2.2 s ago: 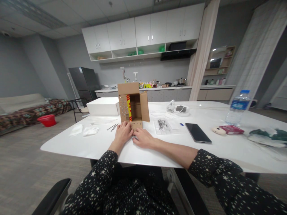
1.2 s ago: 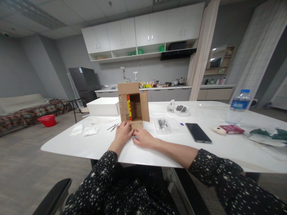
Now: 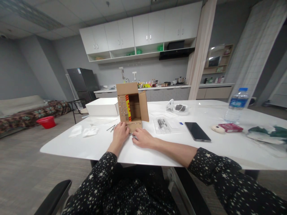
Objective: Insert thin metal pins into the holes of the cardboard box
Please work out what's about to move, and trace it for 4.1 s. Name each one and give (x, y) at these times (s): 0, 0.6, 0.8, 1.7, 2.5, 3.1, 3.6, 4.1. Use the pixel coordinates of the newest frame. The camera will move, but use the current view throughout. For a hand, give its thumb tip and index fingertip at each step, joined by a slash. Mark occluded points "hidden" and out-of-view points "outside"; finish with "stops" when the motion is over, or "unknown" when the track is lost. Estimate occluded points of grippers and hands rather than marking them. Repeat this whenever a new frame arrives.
left hand: (127, 127)/(127, 126) (124, 127)/(125, 125) (124, 127)/(126, 125) (131, 129)/(134, 127) (132, 130)/(136, 128) (132, 130)/(136, 129) (131, 130)/(134, 131) (131, 130)/(134, 131)

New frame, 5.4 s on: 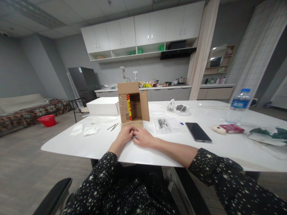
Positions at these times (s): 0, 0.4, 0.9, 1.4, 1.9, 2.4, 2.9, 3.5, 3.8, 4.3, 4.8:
left hand: (132, 131)/(135, 132) (131, 133)/(135, 133) (131, 132)/(133, 132) (130, 131)/(129, 133) (131, 130)/(130, 131) (130, 125)/(130, 126) (130, 125)/(130, 126) (131, 127)/(131, 126) (131, 128)/(132, 128) (131, 128)/(132, 129) (132, 130)/(133, 131)

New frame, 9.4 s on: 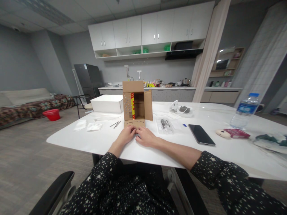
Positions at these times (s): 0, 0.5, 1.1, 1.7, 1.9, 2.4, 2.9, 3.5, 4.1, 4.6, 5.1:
left hand: (135, 130)/(137, 130) (135, 129)/(137, 130) (135, 126)/(136, 126) (133, 125)/(135, 125) (133, 125)/(135, 125) (134, 125)/(135, 125) (134, 126)/(136, 125) (135, 127)/(136, 127) (135, 128)/(137, 128) (134, 128)/(136, 128) (133, 128)/(135, 124)

